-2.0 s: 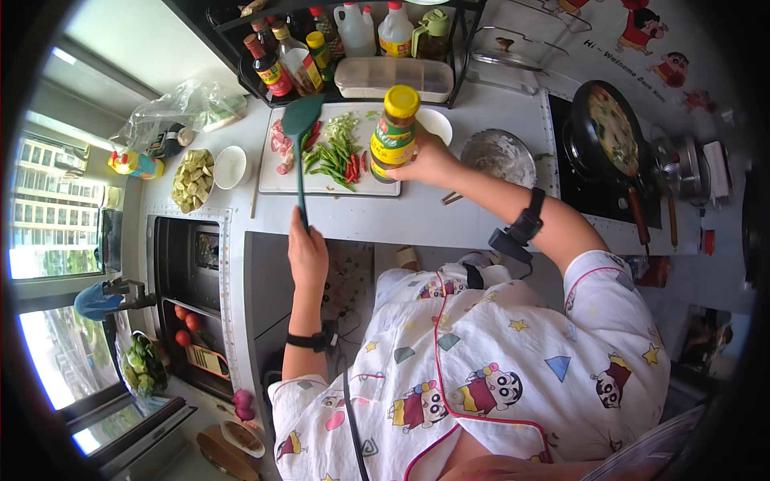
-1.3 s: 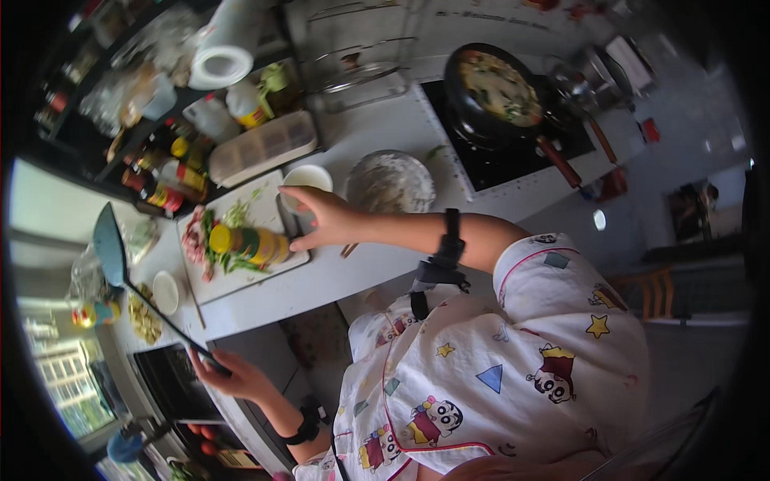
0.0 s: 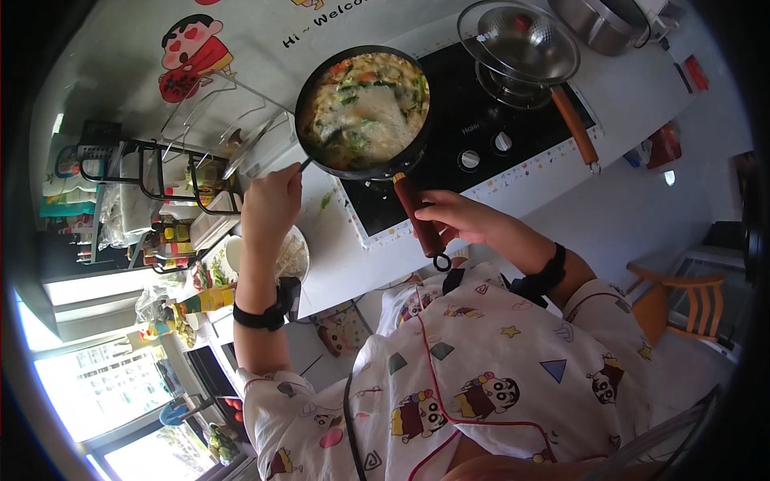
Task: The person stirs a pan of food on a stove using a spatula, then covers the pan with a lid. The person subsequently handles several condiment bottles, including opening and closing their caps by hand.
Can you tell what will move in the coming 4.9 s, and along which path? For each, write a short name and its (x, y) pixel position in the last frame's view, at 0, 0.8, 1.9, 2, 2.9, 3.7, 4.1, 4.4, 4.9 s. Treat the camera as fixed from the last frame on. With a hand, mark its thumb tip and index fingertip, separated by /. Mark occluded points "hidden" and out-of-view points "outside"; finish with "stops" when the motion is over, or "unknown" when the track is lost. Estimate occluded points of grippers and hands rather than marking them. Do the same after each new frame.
dark green spatula: (315, 155) (367, 112) (315, 126) (320, 120) (314, 182) (366, 121) (320, 185) (316, 173) (340, 112)
left hand: (296, 174)/(297, 167) (338, 134)/(339, 127) (291, 151)/(290, 155) (298, 142)/(298, 146) (279, 200)/(283, 193) (338, 142)/(341, 136) (290, 201)/(295, 197) (289, 192)/(290, 188) (319, 139)/(320, 133)

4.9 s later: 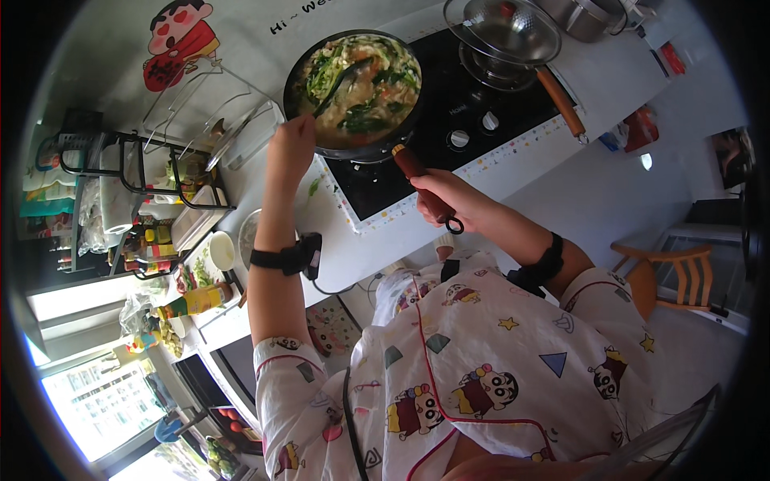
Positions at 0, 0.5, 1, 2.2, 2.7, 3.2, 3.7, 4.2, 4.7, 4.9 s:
dark green spatula: (332, 91) (357, 120) (293, 142) (329, 129) (299, 137) (295, 143) (302, 139) (265, 164) (212, 270) (210, 291)
left hand: (310, 118)/(311, 113) (325, 144)/(326, 133) (276, 166)/(275, 157) (304, 175)/(299, 162) (247, 189)/(255, 183) (245, 204)/(255, 197) (249, 205)/(258, 199) (207, 247)/(213, 241) (159, 348)/(163, 341) (149, 364)/(152, 357)
right hand: (414, 179)/(418, 186) (413, 177)/(418, 185) (415, 178)/(420, 187) (417, 179)/(421, 187) (429, 177)/(422, 189) (437, 174)/(429, 187) (446, 167)/(428, 180) (451, 158)/(433, 171) (514, 159)/(506, 164) (538, 167)/(528, 167)

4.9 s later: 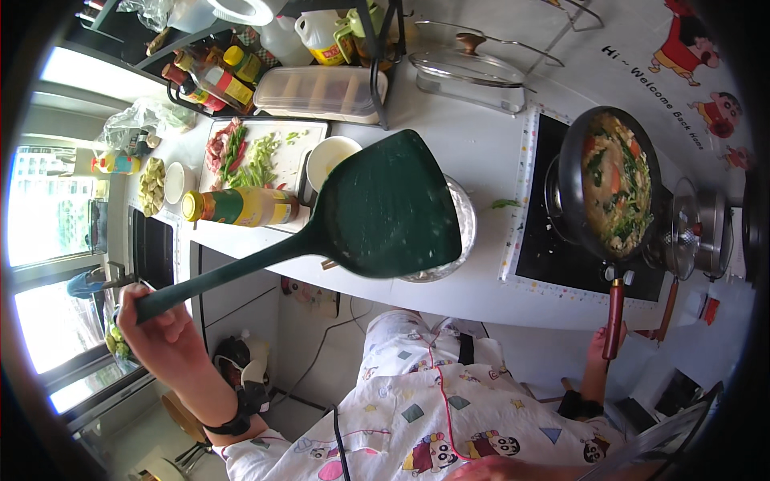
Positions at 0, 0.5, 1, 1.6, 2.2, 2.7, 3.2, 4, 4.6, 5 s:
dark green spatula: (319, 237) (293, 276) (283, 337) (284, 378) (278, 242) (285, 353) (276, 399) (360, 226) (435, 233) (363, 272)
left hand: (123, 295)/(137, 290) (87, 297)/(96, 292) (72, 298)/(81, 323) (77, 314)/(86, 341) (93, 291)/(102, 286) (78, 302)/(86, 310) (76, 317)/(84, 329) (286, 296)/(287, 276) (378, 303)/(399, 299) (374, 301)/(400, 286)
right hand: (621, 327)/(615, 320) (615, 327)/(610, 320) (616, 330)/(612, 322) (620, 334)/(613, 325) (615, 337)/(613, 328) (613, 337)/(609, 328) (619, 336)/(611, 327) (624, 342)/(618, 336) (546, 311)/(535, 313) (479, 293)/(471, 290)

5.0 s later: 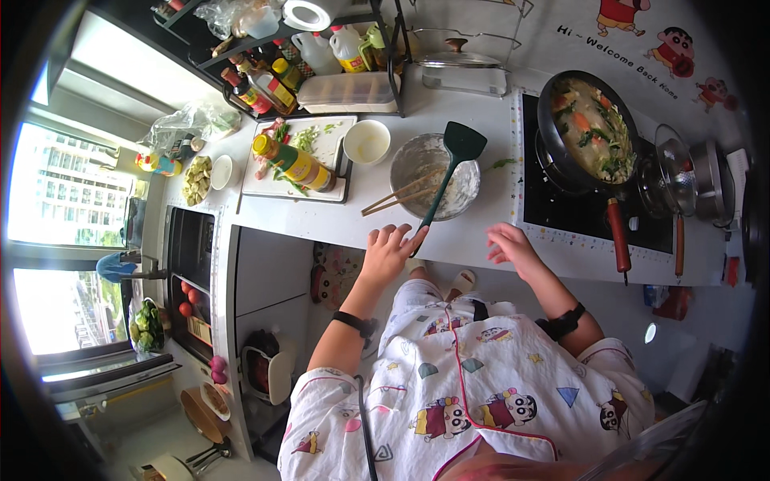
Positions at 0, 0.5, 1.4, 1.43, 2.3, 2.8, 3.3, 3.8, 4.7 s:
clear seasoning box lid: (349, 91) (349, 91) (333, 80) (333, 78) (333, 75) (340, 84) (349, 90) stops
small white seasoning spoon: hidden hidden hidden hidden (308, 103) (292, 102) (264, 98) (241, 96) (556, 62)
left hand: (403, 247)/(424, 227) (283, 138)/(283, 140) (299, 102)/(297, 105) (299, 102)/(297, 104) (296, 103)/(300, 107) (275, 105)/(278, 109) (239, 109)/(238, 116) (228, 95)/(228, 106) (538, 46)/(542, 56)
right hand: (493, 233)/(487, 235) (371, 144)/(377, 140) (347, 85)/(346, 82) (347, 83)/(346, 80) (341, 76)/(343, 76) (348, 88)/(347, 87) (343, 109)/(344, 109) (553, 200)/(560, 196) (605, 254)/(618, 235)

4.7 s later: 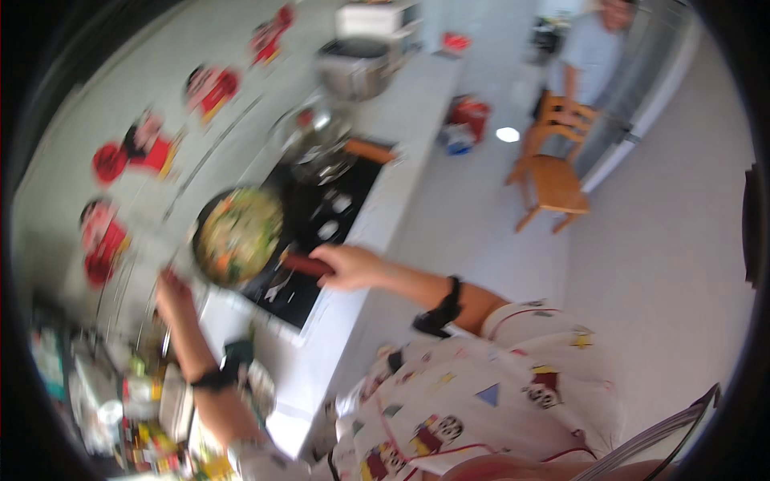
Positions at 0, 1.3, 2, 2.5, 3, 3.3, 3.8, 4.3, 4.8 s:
small white seasoning spoon: (172, 260) (164, 252) outside (187, 457) (178, 448) hidden hidden hidden hidden
white plastic jug with red cap and yellow label: (143, 396) (143, 396) (143, 396) (143, 396) (143, 396) (143, 396) (148, 390) (140, 450) (185, 479)
left hand: (157, 273)/(165, 272) (163, 269)/(164, 269) outside (191, 469)/(192, 468) (182, 458)/(185, 458) (165, 447)/(174, 448) (144, 384)/(144, 384) (143, 461)/(144, 457) outside
right hand: (320, 288)/(312, 261) (326, 278)/(313, 251) (295, 252)/(285, 235) (170, 411)/(179, 411) (156, 403)/(166, 403) (161, 406)/(171, 405) (178, 419)/(181, 419) (181, 445)/(181, 434) outside/(179, 451)

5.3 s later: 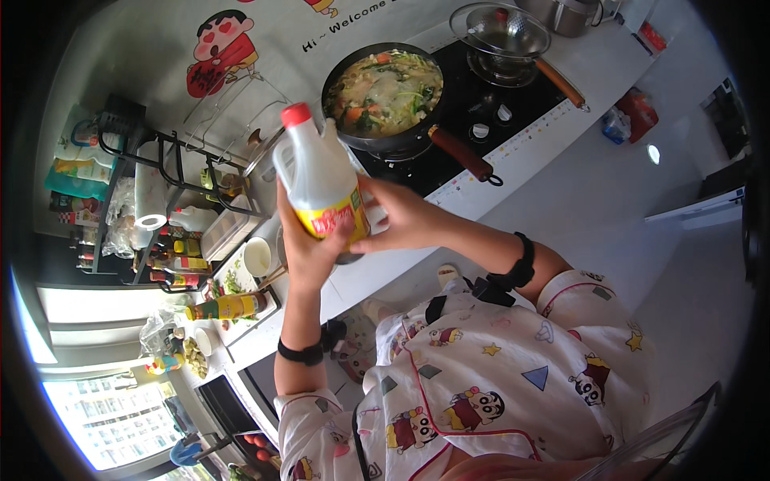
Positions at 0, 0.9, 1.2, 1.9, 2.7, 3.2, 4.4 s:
white plastic jug with red cap and yellow label: (322, 186) (344, 144) (341, 139) (325, 162) (207, 223) (184, 238) (203, 202)
left hand: (348, 218)/(285, 172) (350, 158)/(308, 127) (352, 155)/(305, 125) (339, 172)/(295, 144) (244, 216)/(214, 218) (199, 218)/(191, 246) (213, 217)/(210, 216)
right hand: (360, 247)/(346, 179) (476, 174)/(479, 147) (476, 176)/(480, 148) (470, 171)/(476, 138) (471, 148)/(475, 121) (483, 166)/(492, 141) (516, 158)/(519, 145)

